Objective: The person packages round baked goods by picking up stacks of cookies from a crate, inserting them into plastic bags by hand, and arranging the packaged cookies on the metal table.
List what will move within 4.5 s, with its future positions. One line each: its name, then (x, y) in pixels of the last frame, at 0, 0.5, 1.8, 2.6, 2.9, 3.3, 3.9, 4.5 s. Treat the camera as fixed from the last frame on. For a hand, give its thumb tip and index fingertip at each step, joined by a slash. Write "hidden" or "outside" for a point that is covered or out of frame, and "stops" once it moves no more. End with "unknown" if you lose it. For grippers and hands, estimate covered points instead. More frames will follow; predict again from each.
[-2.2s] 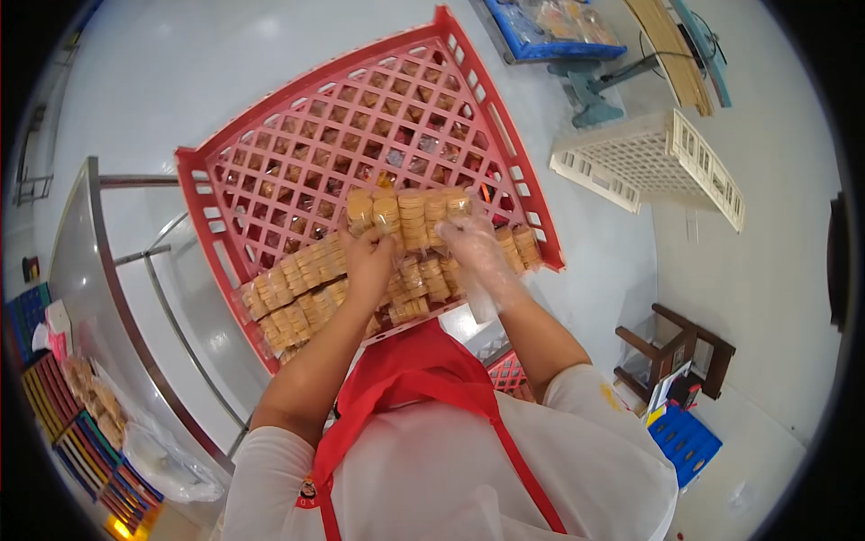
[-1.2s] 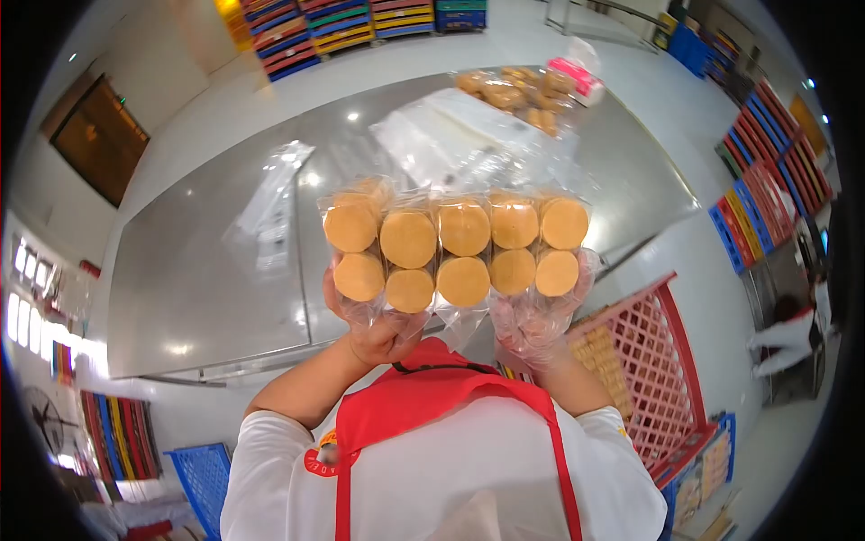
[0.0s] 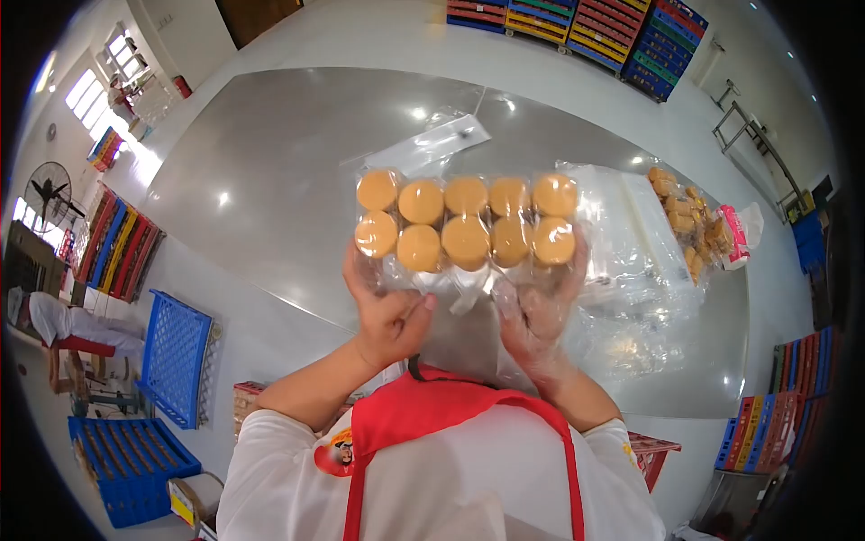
bunch of wrapped cookie packs: (465, 220) (355, 286) (374, 272) (339, 257) (347, 259) (375, 275) (426, 249) (421, 237)
small wrapped cookie pack: (377, 212) (308, 296) (316, 255) (280, 231) (289, 231) (307, 246) (377, 230) (378, 224)
small wrapped cookie pack: (554, 218) (405, 279) (441, 280) (434, 286) (441, 292) (465, 303) (481, 259) (468, 240)
left hand: (427, 295)/(419, 301) (322, 276)/(326, 279) (315, 296)/(318, 236) (314, 276)/(299, 218) (321, 280)/(306, 217) (329, 287)/(319, 225) (376, 258)/(372, 212) (380, 254)/(373, 215)
right hand: (506, 282)/(503, 275) (385, 271)/(400, 283) (433, 256)/(436, 264) (426, 289)/(447, 253) (444, 303)/(455, 264) (473, 298)/(472, 274) (473, 240)/(467, 262) (479, 264)/(469, 268)

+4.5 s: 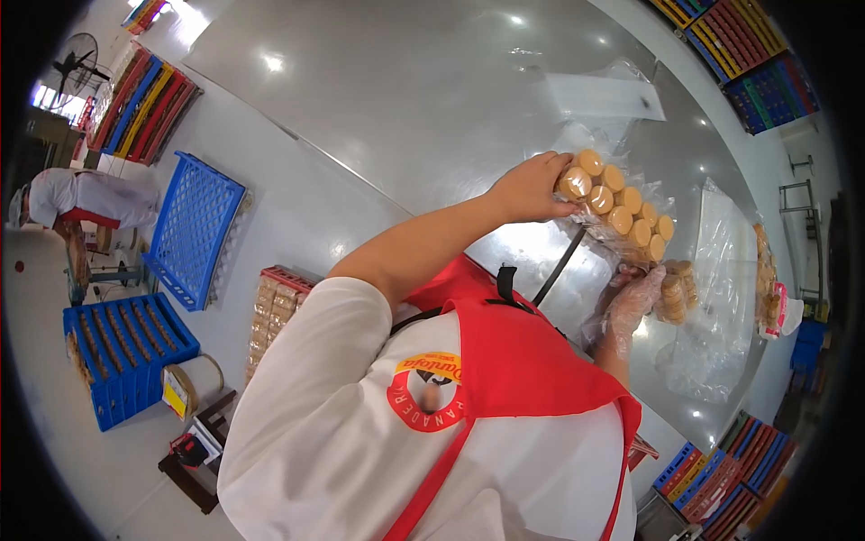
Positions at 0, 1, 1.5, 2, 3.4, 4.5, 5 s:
small wrapped cookie pack: (581, 174) (554, 162) (717, 380) (711, 398) (639, 386) (723, 411) (758, 329)
left hand: (574, 210)/(573, 158) (549, 177)/(542, 148) (687, 404)/(712, 338) (704, 405)/(720, 353) (650, 349)/(652, 346) (733, 335)/(728, 324) (745, 290)/(751, 287)
right hand: (662, 268)/(642, 260) (633, 309)/(630, 299) (753, 392)/(754, 358) (731, 398)/(727, 402) (674, 364)/(661, 360) (728, 429)/(739, 372) (751, 353)/(758, 308)

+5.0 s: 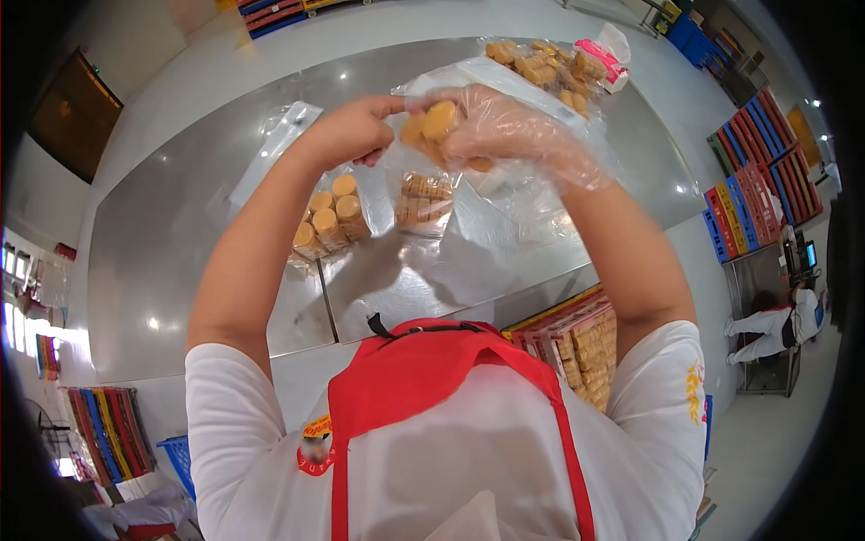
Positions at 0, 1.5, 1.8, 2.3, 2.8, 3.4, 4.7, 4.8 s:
small wrapped cookie pack: (439, 133) (552, 318) (561, 317) (532, 311) (513, 253) (436, 81) (456, 89) (451, 93)
large clear bag with cookies: (424, 200) (429, 203) (429, 203) (429, 203) (429, 203) (423, 196) (435, 215) (435, 215)
left hand: (385, 142)/(414, 120) (505, 269)/(495, 281) (516, 273)/(518, 267) (505, 317)/(488, 292) (495, 263)/(483, 278) (407, 119)/(409, 109) (411, 171)/(430, 138) (405, 166)/(426, 131)
right hand: (454, 156)/(422, 124) (551, 289)/(535, 294) (554, 283)/(534, 287) (521, 304)/(507, 303) (542, 258)/(513, 211) (430, 104)/(412, 45) (470, 111)/(436, 52) (456, 108)/(436, 53)

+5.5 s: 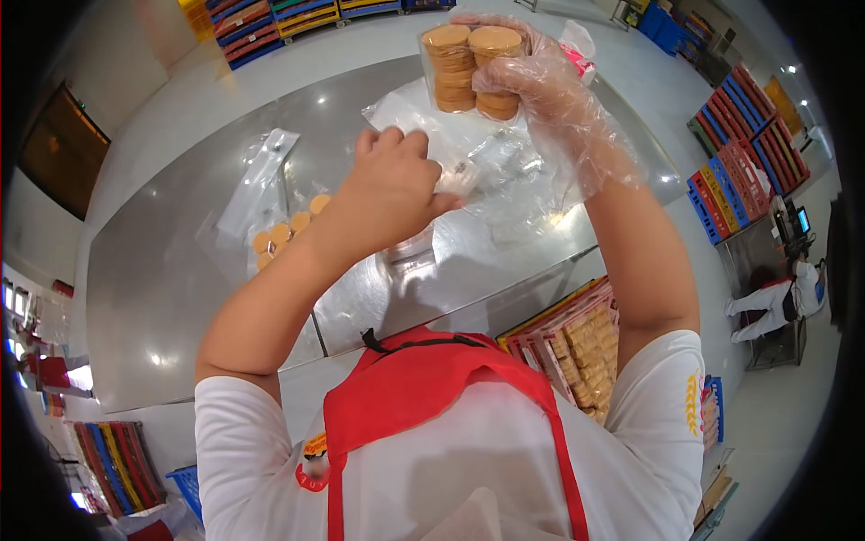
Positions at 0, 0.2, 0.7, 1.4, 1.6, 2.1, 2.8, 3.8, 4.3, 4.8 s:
small wrapped cookie pack: (473, 69) (486, 78) (371, 102) (397, 190) (393, 211) (388, 172) (390, 164) stops
small wrapped cookie pack: (320, 206) (320, 206) (320, 206) (320, 206) (320, 206) (320, 206) (320, 206) (396, 263) (406, 278) (407, 232)
large clear bag with cookies: (409, 243) (422, 242) (405, 224) (403, 225) (404, 223) (399, 193) stops
left hand: (443, 200)/(423, 188) (442, 190)/(432, 171) (359, 167)/(373, 153) (364, 176)/(403, 138) (374, 182)/(419, 139) (421, 242)/(455, 197) (332, 229)/(311, 213) (363, 221)/(360, 220) (366, 230)/(358, 234) (374, 223)/(363, 224)
right hand: (479, 77)/(461, 26) (502, 85)/(482, 36) (387, 112)/(350, 66) (421, 203)/(401, 180) (416, 227)/(407, 206) (391, 224)/(374, 201) (499, 283)/(485, 268) (407, 209)/(395, 206) (408, 221)/(400, 226) (415, 213)/(418, 208)

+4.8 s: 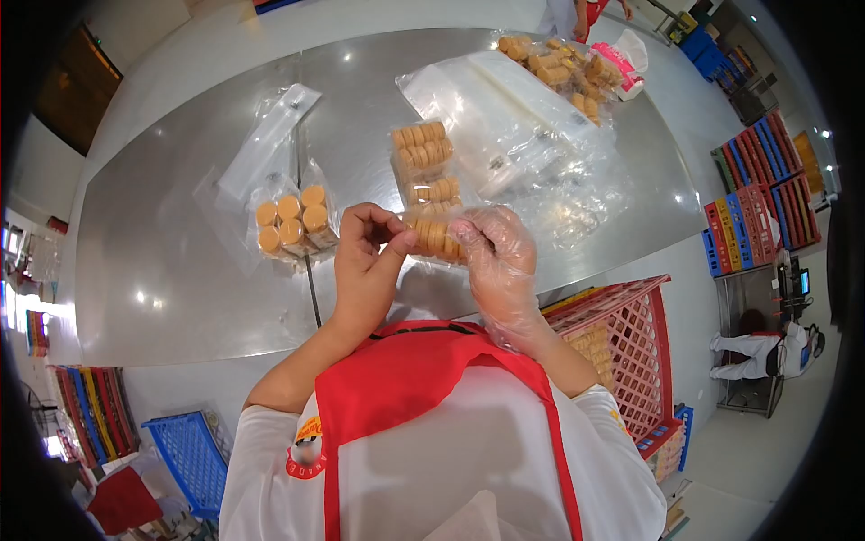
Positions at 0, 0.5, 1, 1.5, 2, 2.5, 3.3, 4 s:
small wrapped cookie pack: (435, 235) (439, 267) (431, 292) (425, 313) (422, 317) (420, 319) (479, 262) (462, 303)
left hand: (405, 228)/(392, 225) (411, 254)/(400, 261) (414, 260)/(424, 262) (407, 274)/(402, 277) (408, 271)/(405, 277) (413, 289)/(420, 290) (465, 239)/(470, 258) (449, 257)/(458, 236)
right hand: (456, 226)/(459, 221) (469, 231)/(466, 228) (463, 252)/(458, 250) (472, 274)/(460, 293) (462, 272)/(457, 277) (456, 315)/(450, 297) (527, 267)/(501, 223) (481, 300)/(463, 277)

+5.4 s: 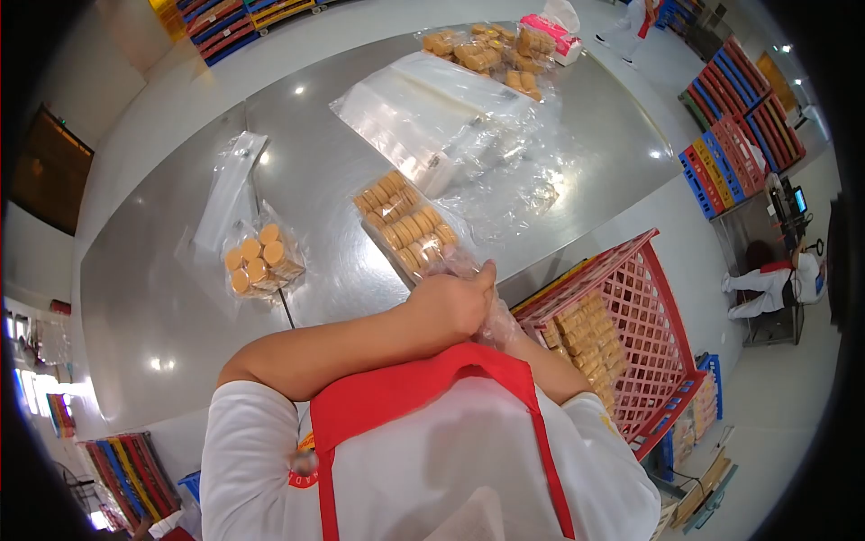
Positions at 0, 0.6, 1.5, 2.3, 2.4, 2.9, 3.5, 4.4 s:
large clear bag with cookies: (412, 233) (410, 223) (366, 343) (399, 538) (409, 533) (406, 496) (411, 508) (401, 510)
left hand: (466, 308)/(483, 277) (338, 108)/(358, 82) (356, 363)/(315, 285) (435, 536)/(424, 533) outside/(469, 540) (584, 459)/(587, 454) (544, 479)/(546, 476) (536, 495)/(537, 490)
right hand: (460, 256)/(441, 248) (381, 165)/(397, 155) (289, 332)/(300, 328) outside outside/(401, 536) (408, 497)/(406, 495) (413, 508)/(416, 514) (404, 512)/(402, 512)

